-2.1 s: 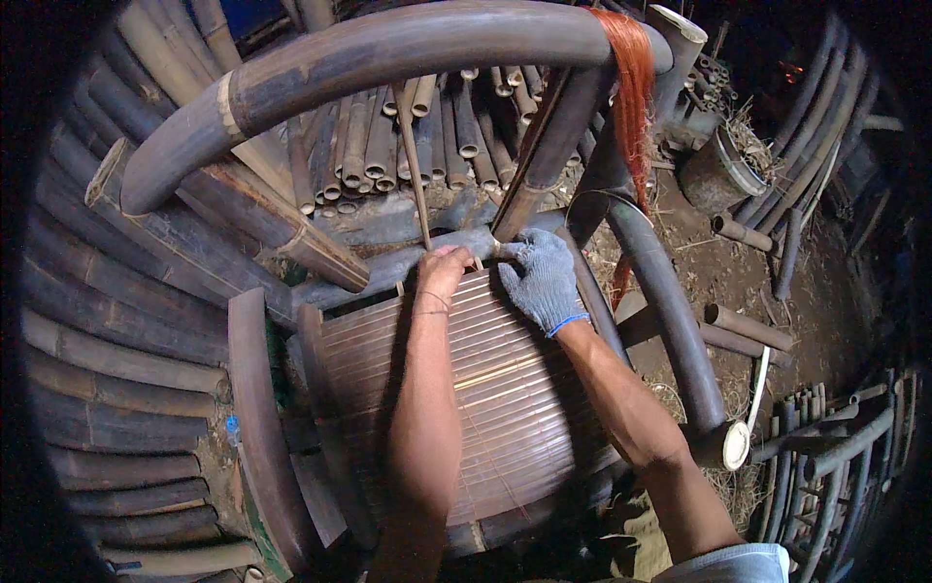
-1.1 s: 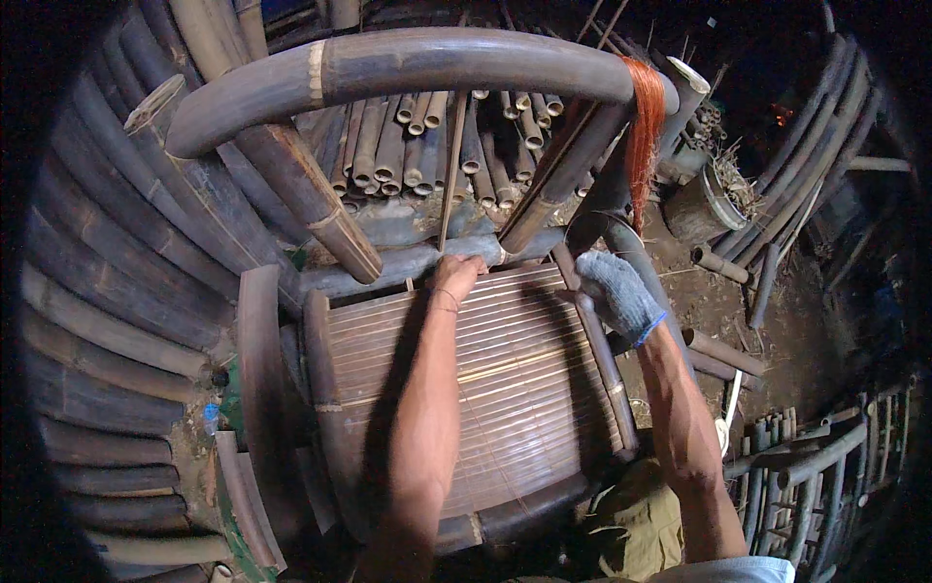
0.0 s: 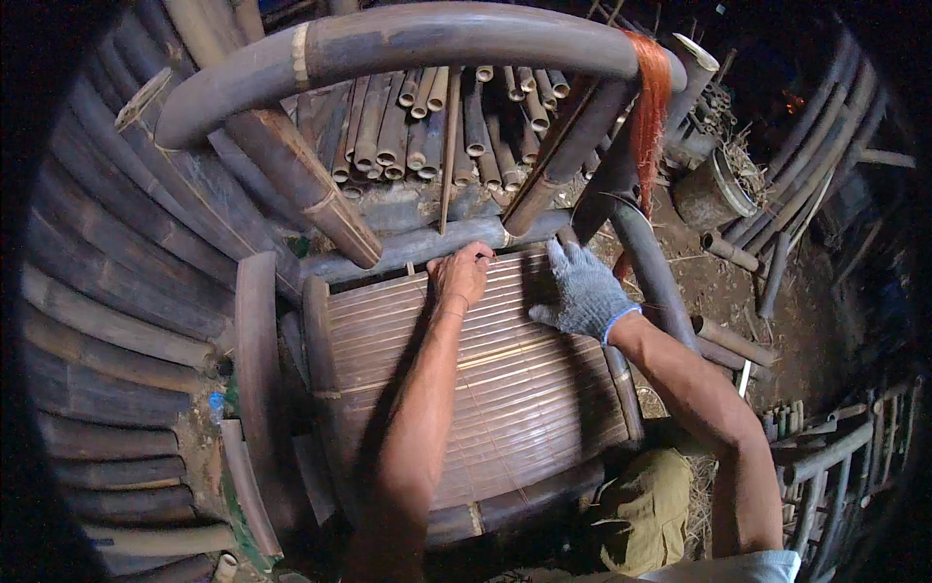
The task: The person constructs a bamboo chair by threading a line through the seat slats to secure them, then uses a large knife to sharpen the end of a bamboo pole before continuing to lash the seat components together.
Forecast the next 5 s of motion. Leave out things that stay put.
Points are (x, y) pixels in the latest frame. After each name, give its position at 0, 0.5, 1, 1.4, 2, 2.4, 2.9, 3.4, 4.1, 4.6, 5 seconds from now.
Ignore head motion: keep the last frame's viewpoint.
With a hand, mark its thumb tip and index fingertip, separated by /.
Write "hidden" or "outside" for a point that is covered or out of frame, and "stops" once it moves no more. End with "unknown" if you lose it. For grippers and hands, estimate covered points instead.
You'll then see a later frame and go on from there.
thin orange lashing line: (513, 257) (543, 228) (535, 266) (540, 299) (616, 321) (574, 470) (457, 240) (407, 280) (408, 268) (394, 281) (571, 269)
left hand: (484, 260)/(485, 257) (482, 262)/(487, 258) (485, 266)/(483, 262) (477, 261)/(475, 261) (491, 380)/(518, 365) (521, 474)/(527, 465) (361, 262)/(353, 267) (403, 272)/(398, 277) (394, 272)/(387, 274) (392, 263)/(395, 272) (389, 252)/(390, 255)
right hand: (549, 305)/(566, 252) (587, 189)/(568, 194) (539, 282)/(549, 275) (542, 303)/(562, 310) (748, 288)/(735, 280) (671, 457)/(704, 381) (557, 205)/(558, 201) (416, 260)/(421, 257) (416, 270)/(426, 267) (399, 279)/(403, 265) (771, 256)/(758, 248)

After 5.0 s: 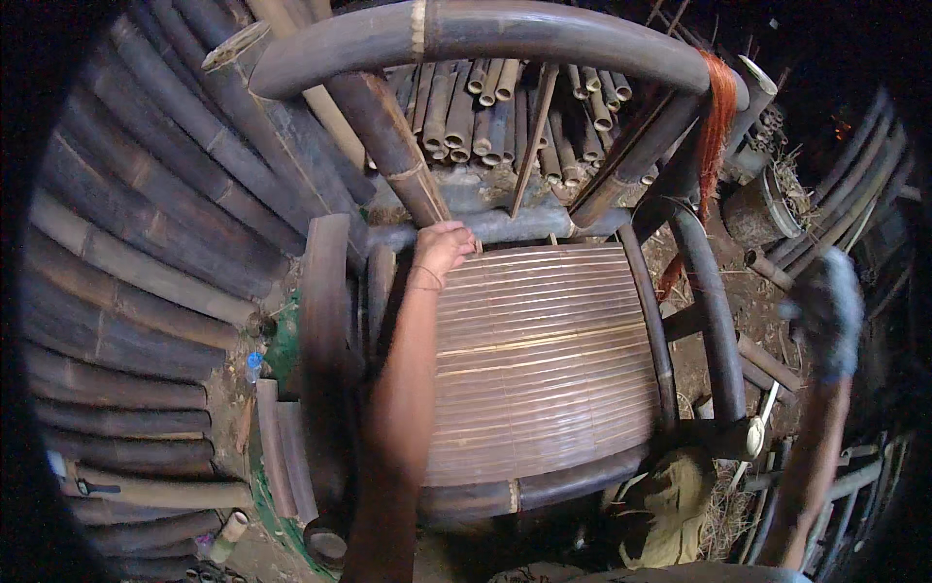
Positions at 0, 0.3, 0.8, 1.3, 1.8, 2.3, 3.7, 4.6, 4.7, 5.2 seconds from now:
thin orange lashing line: (641, 265) (846, 369) (520, 255) (503, 275) (536, 250) (545, 284) (476, 245) stops
left hand: (465, 227)/(465, 231) (469, 244)/(464, 250) (482, 249)/(474, 258) (477, 251)/(470, 257) (479, 250)/(476, 253) (478, 254)/(473, 256) (442, 228)/(441, 231) (468, 254)/(474, 241) (470, 254)/(474, 244) (460, 254)/(467, 250)
right hand: (817, 278)/(807, 270) (890, 385)/(894, 379) (550, 268)/(563, 242) (515, 288)/(524, 288) (551, 262)/(565, 255) (577, 282)/(580, 304) (482, 243)/(486, 239) (487, 238)/(500, 246) (493, 233)/(506, 246) (493, 238)/(508, 245)

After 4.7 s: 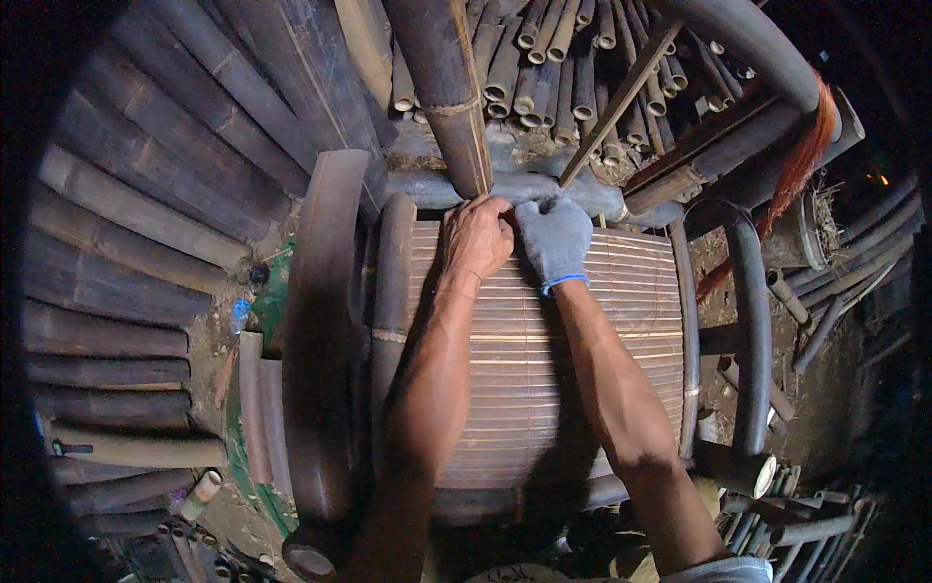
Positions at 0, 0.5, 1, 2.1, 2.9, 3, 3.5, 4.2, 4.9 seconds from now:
thin orange lashing line: (513, 214) (506, 214) (518, 204) (517, 212) (509, 219) (512, 216) (542, 194) (520, 215) (561, 200)
left hand: (498, 221)/(504, 210) (486, 219)/(495, 216) (488, 209)/(500, 195) (511, 233)/(509, 206) (498, 229)/(487, 222) (499, 226)/(491, 219) (541, 219)/(549, 198) (508, 184)/(512, 187) (559, 197)/(562, 165)
right hand: (529, 200)/(540, 218) (527, 207)/(540, 217) (528, 209)/(532, 211) (525, 206)/(535, 215) (526, 207)/(538, 205) (530, 206)/(543, 200) (560, 187)/(564, 176) (530, 223)/(538, 188) (558, 204)/(566, 204)

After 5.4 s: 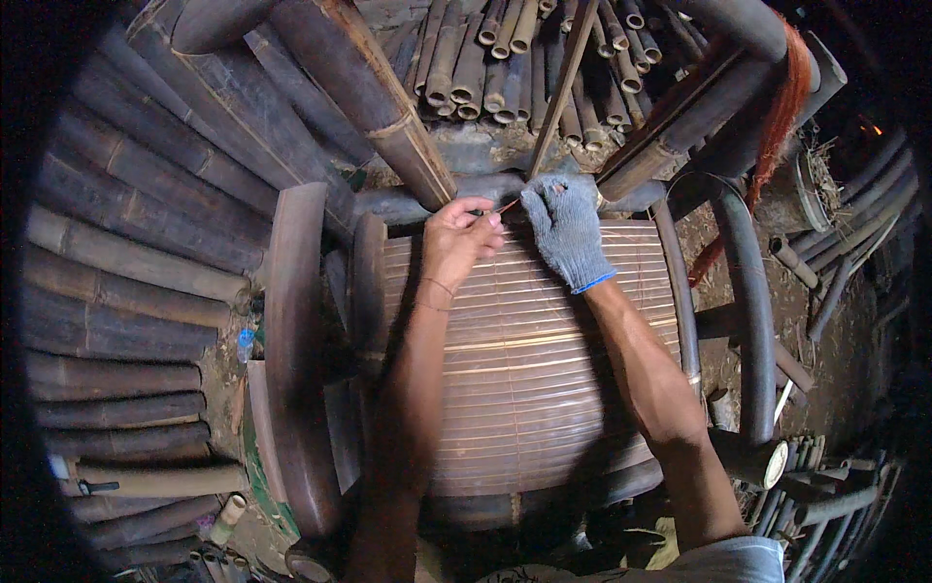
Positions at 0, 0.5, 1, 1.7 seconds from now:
thin orange lashing line: (508, 207) (493, 223) (500, 225) (498, 234)
right hand: (527, 193)/(533, 194) (505, 232)/(516, 228) (508, 200)/(508, 208) (498, 220)/(504, 215)

